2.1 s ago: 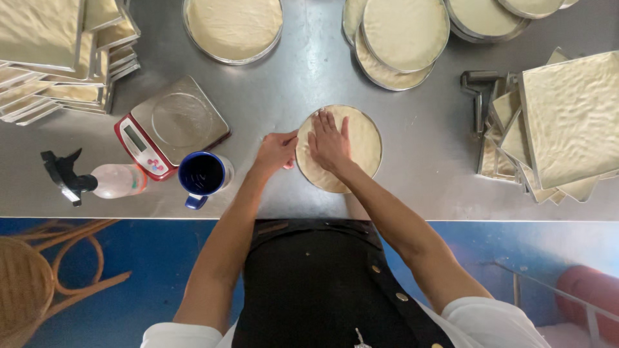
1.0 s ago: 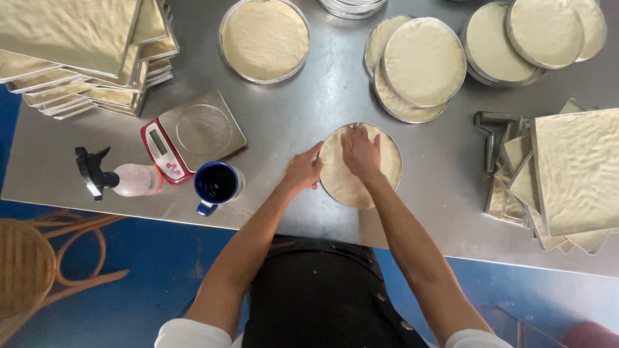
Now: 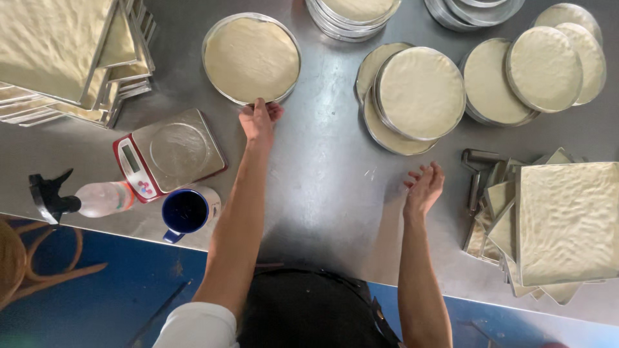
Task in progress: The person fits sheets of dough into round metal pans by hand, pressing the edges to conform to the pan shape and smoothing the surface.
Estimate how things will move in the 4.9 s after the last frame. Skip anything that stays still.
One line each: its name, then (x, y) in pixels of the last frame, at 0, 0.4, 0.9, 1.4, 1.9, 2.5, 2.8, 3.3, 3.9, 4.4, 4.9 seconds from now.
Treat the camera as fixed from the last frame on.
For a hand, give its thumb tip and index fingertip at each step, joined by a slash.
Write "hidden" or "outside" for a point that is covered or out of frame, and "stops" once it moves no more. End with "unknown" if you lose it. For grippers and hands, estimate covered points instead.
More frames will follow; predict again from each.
round metal pan with dough: (251, 60) (309, 162) (319, 190) (315, 190) (316, 195) (319, 197) (318, 203) (317, 203) (325, 191) (324, 193) (308, 181)
left hand: (261, 96)/(270, 101) (281, 191)/(282, 206) (274, 182)/(278, 172) (272, 185)/(278, 172) (275, 183)/(282, 179) (277, 180)/(283, 178) (283, 181)/(286, 179) (280, 183)/(284, 176) (283, 179)/(290, 171) (282, 182)/(289, 173) (303, 216)/(297, 184)
right hand: (430, 165)/(431, 158) (296, 190)/(302, 165) (276, 206)/(279, 183) (286, 174)/(294, 153) (279, 206)/(283, 182) (297, 168)/(308, 150) (285, 200)/(290, 179) (292, 184)/(300, 164) (285, 194)/(293, 172) (300, 166)/(311, 148) (351, 190)/(360, 177)

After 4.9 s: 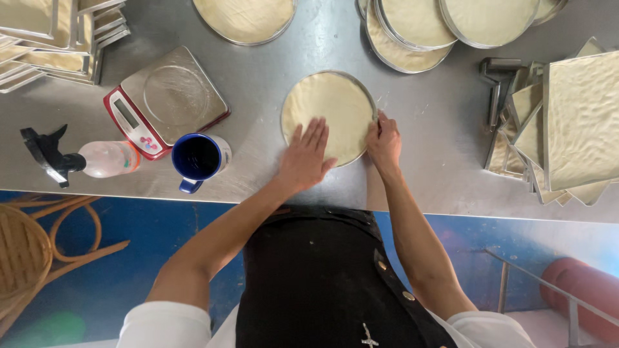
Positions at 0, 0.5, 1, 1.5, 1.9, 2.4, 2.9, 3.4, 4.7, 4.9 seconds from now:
round metal pan with dough: (329, 118) (327, 119) (330, 119) (347, 140) (342, 139) (342, 143) (342, 140) (344, 145) (372, 120) (438, 50)
round metal pan with dough: (244, 10) (244, 10) (244, 10) (244, 10) (244, 10) (244, 10) (244, 10) (244, 10) outside (278, 4)
left hand: (330, 154)/(319, 122) (340, 137)/(327, 108) (347, 129)/(334, 99) (304, 126)/(304, 114) (301, 128)/(303, 113) (302, 128)/(304, 114) (300, 127)/(306, 114) (301, 122)/(302, 126) (248, 55)/(219, 42) (263, 81)/(222, 65)
right hand: (373, 124)/(381, 110) (372, 124)/(374, 115) (371, 124)/(373, 115) (362, 128)/(372, 109) (348, 124)/(362, 108) (329, 123)/(339, 102) (311, 131)/(318, 110) (307, 151)/(308, 127) (412, 104)/(412, 98) (488, 68)/(477, 76)

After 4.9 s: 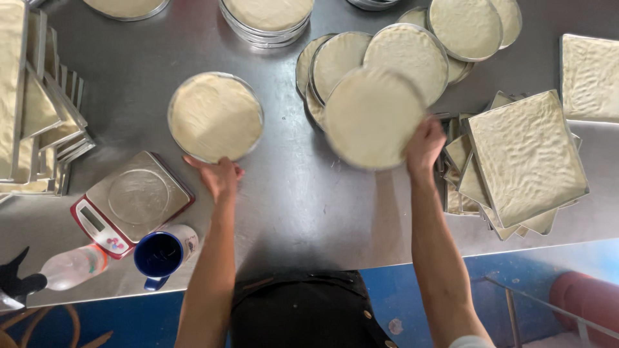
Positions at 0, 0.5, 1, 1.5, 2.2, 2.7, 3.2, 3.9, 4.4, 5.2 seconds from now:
round metal pan with dough: (216, 117) (252, 166) (276, 208) (283, 210) (287, 200) (285, 212) (291, 221) (293, 219) (292, 219) (287, 214)
left hand: (222, 163)/(181, 155) (244, 222)/(244, 219) (246, 199)/(249, 185) (249, 201)/(254, 185) (256, 200)/(262, 196) (253, 202)/(260, 192) (256, 208)/(259, 197) (256, 202)/(261, 193) (257, 203)/(260, 193) (252, 202)/(252, 187)
right hand: (425, 123)/(418, 130) (253, 170)/(256, 144) (259, 233)/(257, 209) (260, 197)/(262, 173) (264, 208)/(269, 184) (262, 205)/(265, 183) (272, 188)/(274, 166) (263, 208)/(267, 185) (273, 186)/(281, 166) (260, 203)/(260, 181)

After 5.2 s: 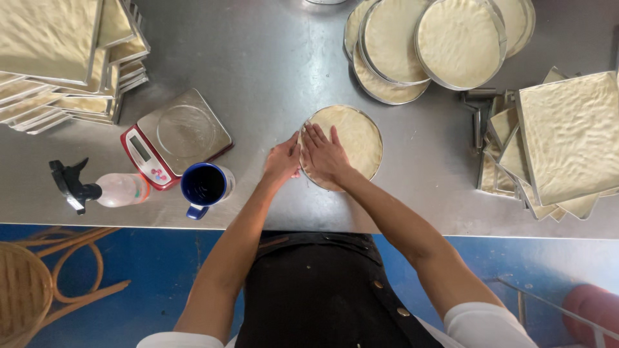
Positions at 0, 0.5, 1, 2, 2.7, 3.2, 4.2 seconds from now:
round metal pan with dough: (340, 148) (342, 152) (341, 149) (340, 153) (342, 161) (338, 172) (332, 182)
left hand: (298, 146)/(299, 133) (302, 145)/(302, 131) (300, 140)/(303, 135) (303, 140)/(306, 137) (303, 142)/(306, 138) (298, 158)/(299, 154) (351, 193)/(344, 162)
right hand: (305, 149)/(306, 130) (318, 139)/(324, 118) (303, 165)/(304, 145) (306, 156)/(309, 136) (317, 148)/(324, 125) (361, 142)/(363, 131) (376, 183)/(380, 187)

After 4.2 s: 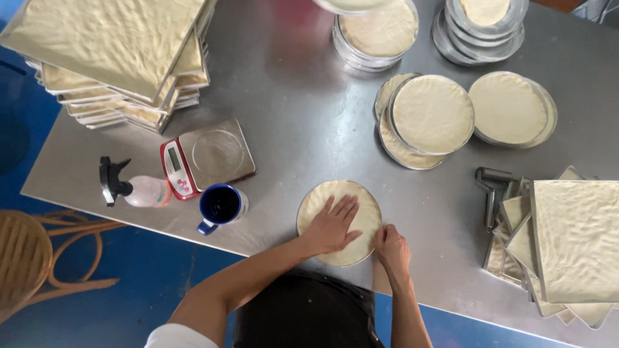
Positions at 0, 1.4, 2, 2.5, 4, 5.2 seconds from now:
round metal pan with dough: (339, 222) (496, 118) (507, 119) stops
round metal pan with dough: (379, 27) (379, 27) (379, 27) (328, 64) (343, 211) (338, 219)
stack of round dough pans: (373, 43) (373, 43) (373, 43) (327, 71) (303, 102) (303, 102)
left hand: (356, 236)/(354, 206) (322, 194)/(314, 174) (329, 186)/(319, 167) (329, 186)/(319, 167) (310, 197)/(314, 191) (313, 195)/(316, 186)
right hand: (381, 232)/(385, 236) (530, 141)/(525, 147) (401, 26)/(411, 14) (354, 55)/(357, 54) (308, 219)/(314, 199) (323, 221)/(323, 199)

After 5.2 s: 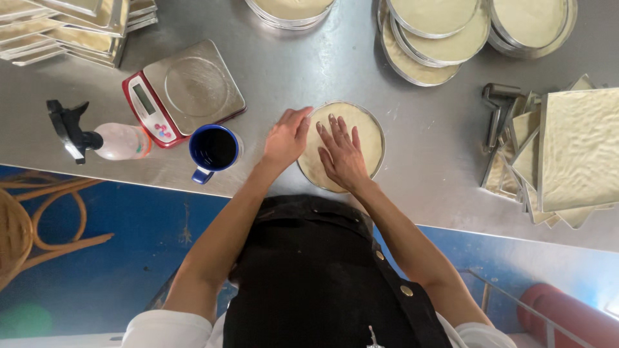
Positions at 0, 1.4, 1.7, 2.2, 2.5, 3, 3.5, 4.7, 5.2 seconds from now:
round metal pan with dough: (340, 147) (344, 146) (345, 148) (343, 153) (339, 155) (348, 135) (345, 142) (345, 135) (348, 136)
left hand: (307, 122)/(309, 112) (351, 127)/(356, 114) (310, 126)/(315, 115) (310, 130)/(313, 121) (310, 128)/(310, 123) (311, 129)/(311, 114) (309, 128)/(310, 112) (306, 122)/(311, 113) (305, 127)/(310, 117)
right hand: (321, 152)/(319, 126) (308, 158)/(311, 135) (304, 159)/(309, 137) (318, 142)/(323, 121) (311, 152)/(316, 129) (320, 133)/(330, 110) (315, 126)/(324, 106) (309, 142)/(311, 122) (315, 125)/(327, 100)

